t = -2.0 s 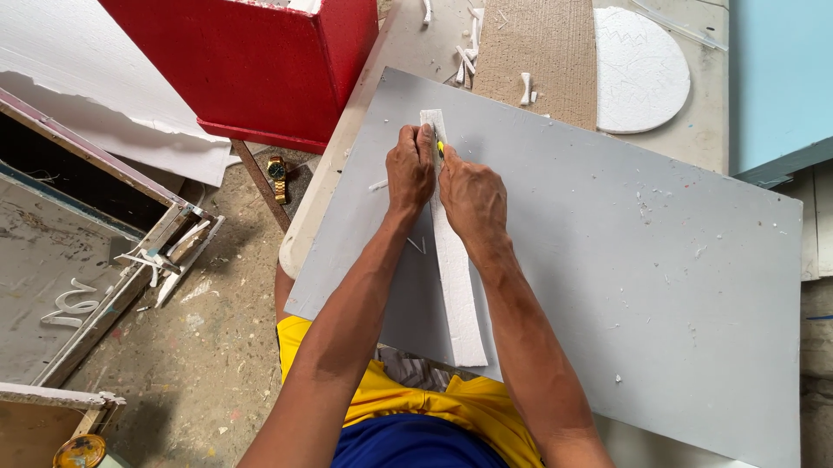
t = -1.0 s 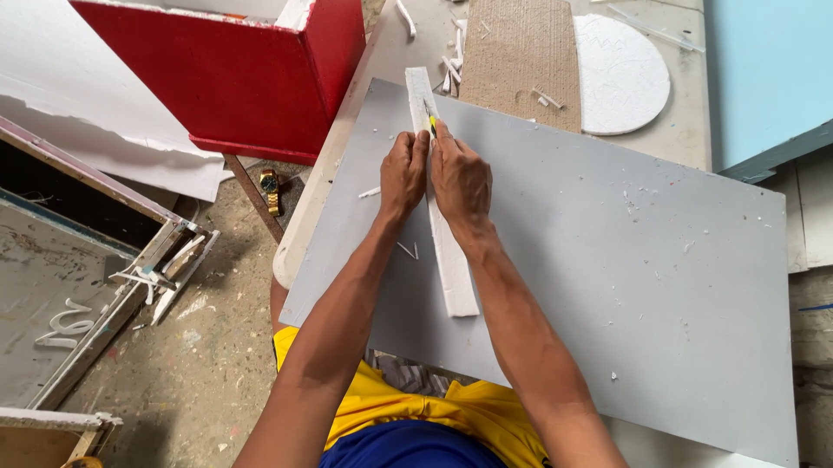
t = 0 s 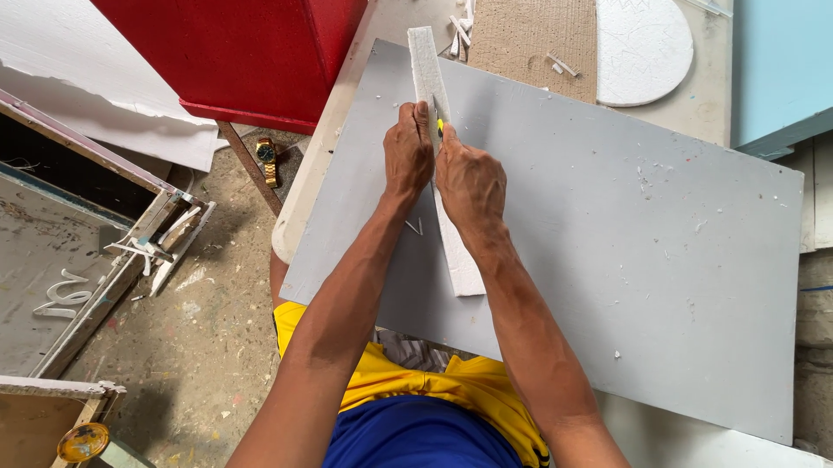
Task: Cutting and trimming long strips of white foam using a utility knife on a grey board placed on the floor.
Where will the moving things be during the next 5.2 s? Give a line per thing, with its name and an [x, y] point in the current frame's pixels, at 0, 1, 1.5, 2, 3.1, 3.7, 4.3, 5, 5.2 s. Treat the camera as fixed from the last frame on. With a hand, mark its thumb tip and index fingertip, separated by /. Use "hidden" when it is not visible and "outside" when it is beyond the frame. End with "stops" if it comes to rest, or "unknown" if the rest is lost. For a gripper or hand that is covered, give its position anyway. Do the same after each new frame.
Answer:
yellow utility knife: [440, 125] [450, 101] [448, 106] [453, 121] [460, 173] [459, 190] [462, 212] [465, 238] [466, 247]
long white foam strip: [437, 175] [445, 138] [445, 138] [447, 138] stops
left hand: [421, 104]/[427, 121] [434, 108]/[435, 116] [432, 108]/[436, 113] [436, 110]/[437, 114] stops
right hand: [447, 147]/[448, 129] [457, 116]/[454, 98] [458, 126]/[456, 106] [463, 139]/[460, 118] [466, 195]/[472, 173] [465, 211]/[472, 192] [466, 234]/[476, 212] [472, 263]/[478, 239] [472, 274]/[480, 249]

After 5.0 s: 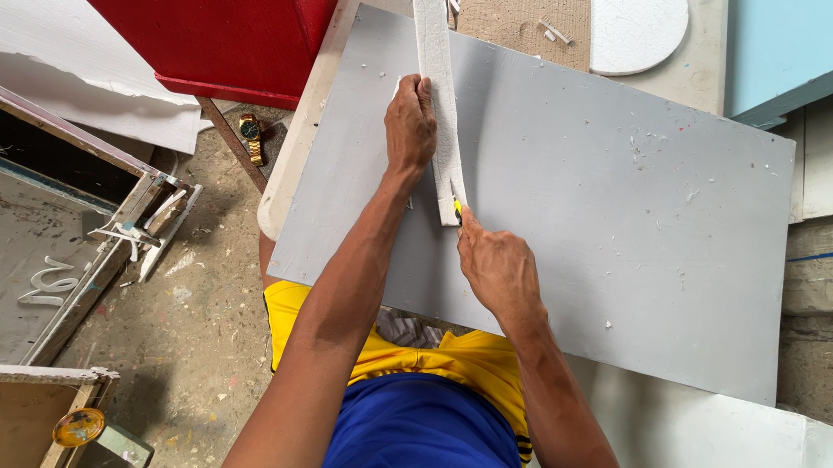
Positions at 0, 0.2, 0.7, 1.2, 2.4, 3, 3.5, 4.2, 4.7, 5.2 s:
yellow utility knife: [458, 209] [459, 218] [463, 235] [448, 163] [518, 201] [473, 97] [471, 96] [419, 54] stops
long white foam strip: [444, 107] [444, 106] [446, 107] [444, 42] [437, 41] [441, 146] [444, 162] [440, 174] [439, 175] [440, 167]
left hand: [428, 82]/[429, 88] [428, 82]/[430, 89] [429, 82]/[431, 95] [426, 47]/[421, 79] [443, 54]/[430, 68] [405, 29]/[403, 54] [406, 47]/[410, 62] [402, 51]/[409, 63] [402, 51]/[408, 61] [397, 49]/[403, 57]
right hand: [465, 235]/[471, 210] [466, 245]/[473, 221] [469, 261]/[476, 234] [455, 189]/[454, 167] [521, 224]/[512, 223] [444, 115]/[455, 112] [458, 112]/[459, 114] [425, 74]/[428, 59] stops

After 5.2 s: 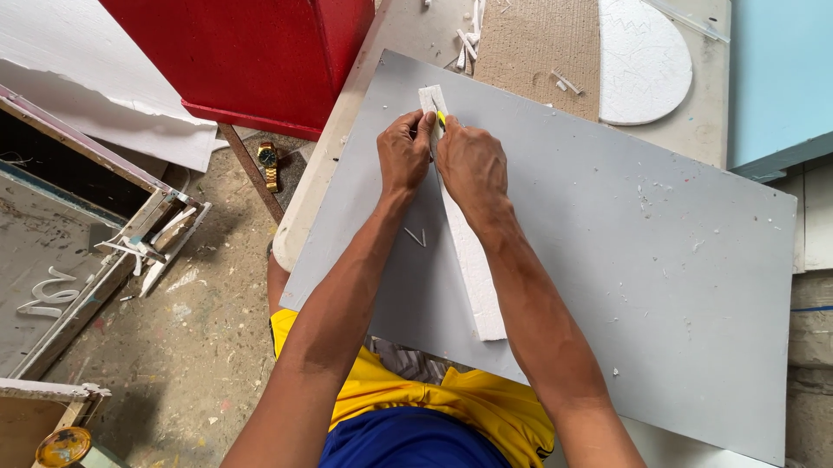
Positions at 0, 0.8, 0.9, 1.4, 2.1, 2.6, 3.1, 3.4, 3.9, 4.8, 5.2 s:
yellow utility knife: [441, 118] [459, 121] [455, 114] [449, 127] [457, 157] [466, 144] [461, 157] [466, 180] [480, 223] [485, 138] [601, 80]
long white foam strip: [459, 221] [453, 169] [447, 160] [447, 152] [446, 150] [450, 111] [446, 117] [447, 117] [448, 116] [437, 116] [467, 119]
long white foam strip: hidden hidden hidden hidden hidden hidden hidden hidden hidden [464, 97] [478, 109]
left hand: [426, 110]/[429, 116] [445, 118]/[437, 118] [445, 121]/[438, 119] [436, 118]/[433, 116] [436, 121]/[430, 114] [456, 129]/[446, 136] [445, 126]/[438, 134] [445, 125]/[438, 131] [445, 126]/[440, 134] [441, 139]/[432, 145] [454, 143]/[457, 142]
right hand: [449, 137]/[450, 122] [463, 136]/[467, 118] [459, 125]/[461, 107] [460, 141]/[457, 125] [464, 178]/[467, 158] [472, 165]/[476, 142] [471, 172]/[472, 157] [476, 197]/[477, 181] [486, 242]/[487, 223] [477, 152]/[470, 151] [580, 85]/[572, 97]

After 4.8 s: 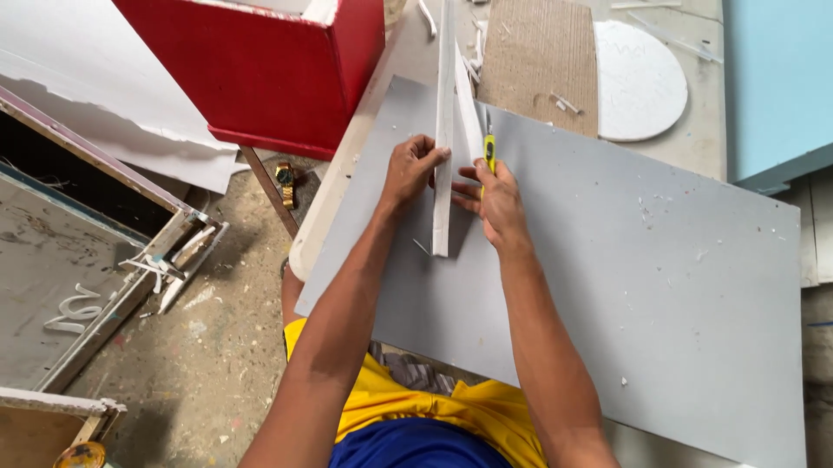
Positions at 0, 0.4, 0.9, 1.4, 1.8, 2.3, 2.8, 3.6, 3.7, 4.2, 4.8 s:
yellow utility knife: [489, 149] [596, 92] [615, 86] [577, 195] [530, 162] [567, 186] [476, 142] [446, 117] [444, 112] [432, 107] [428, 102]
long white foam strip: [444, 130] [472, 131] [508, 142] [448, 154] [418, 193] [446, 201] [446, 209] [436, 202] stops
long white foam strip: [469, 110] [481, 121] [481, 121] [481, 121] [481, 116] [532, 146] stops
left hand: [447, 151]/[440, 157] [460, 153]/[463, 153] [430, 207]/[431, 179] [386, 120]/[383, 123] [399, 118]/[402, 124] [429, 127]/[432, 131] [434, 137]/[423, 125] [415, 120]/[418, 127] stops
right hand: [482, 162]/[475, 162] [577, 97]/[570, 109] [586, 92]/[586, 97] [562, 184]/[547, 186] [496, 171]/[517, 170] [546, 195]/[557, 200] [476, 158]/[464, 163] [454, 128]/[450, 124] [449, 125]/[450, 117] [436, 127]/[445, 108] [432, 119]/[442, 99]

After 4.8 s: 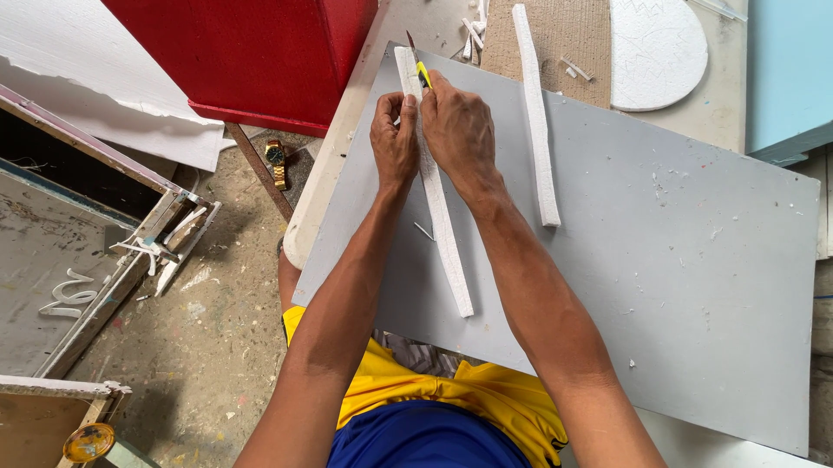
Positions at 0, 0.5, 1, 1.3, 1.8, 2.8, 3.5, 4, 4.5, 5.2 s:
yellow utility knife: [423, 74] [423, 79] [426, 84] [428, 92] [428, 109] [440, 115] [443, 137] [446, 158] [452, 123] [455, 148]
long white foam strip: [433, 186] [433, 185] [433, 184] [433, 183] [431, 181] [437, 167] [439, 167] [438, 166] [442, 137] [441, 138]
left hand: [410, 100]/[414, 103] [410, 99]/[415, 103] [410, 99]/[416, 102] [411, 99]/[416, 100] [408, 99]/[415, 102] [424, 107]/[427, 117] [423, 104]/[427, 112] [422, 105]/[426, 113] [443, 119]/[436, 130] [441, 117]/[435, 129]
right hand: [427, 93]/[438, 70] [428, 102]/[438, 77] [430, 108]/[437, 82] [433, 116]/[438, 92] [435, 132]/[440, 109] [446, 137]/[450, 114] [450, 156]/[453, 138] [454, 176]/[457, 168] [458, 141]/[464, 122] [464, 168]/[471, 148]

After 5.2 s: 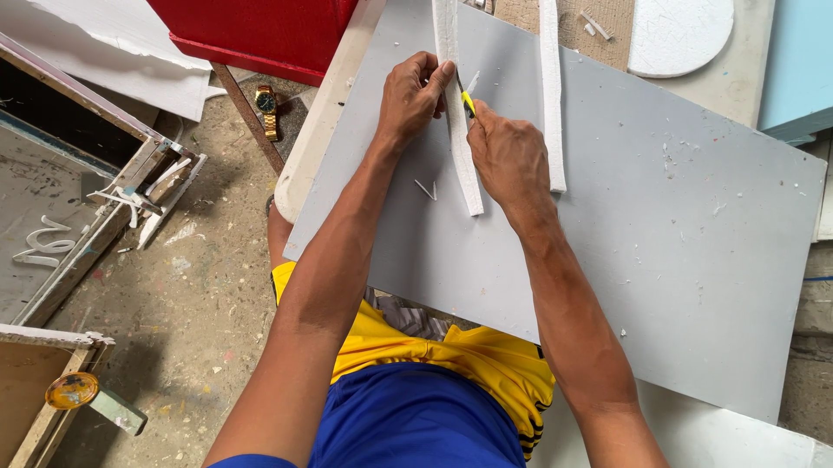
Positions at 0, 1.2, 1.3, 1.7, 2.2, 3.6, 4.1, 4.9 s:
yellow utility knife: [467, 103] [472, 141] [473, 139] [480, 108] [478, 119] [487, 171] [492, 195] [517, 51]
long white foam strip: [452, 91] [450, 88] [451, 86] [458, 63] [459, 64] [458, 68] [458, 67] [477, 44]
left hand: [453, 66]/[446, 80] [450, 65]/[443, 76] [449, 64]/[443, 73] [461, 91]/[455, 94] [460, 90]/[455, 91] [459, 90]/[455, 89] [459, 91]/[455, 91] [476, 112]/[467, 116]
right hand: [476, 124]/[484, 104] [479, 164]/[485, 141] [479, 158]/[488, 139] [485, 128]/[493, 111] [483, 141]/[490, 122] [493, 194]/[500, 173] [498, 218]/[505, 197] [502, 52]/[503, 62]

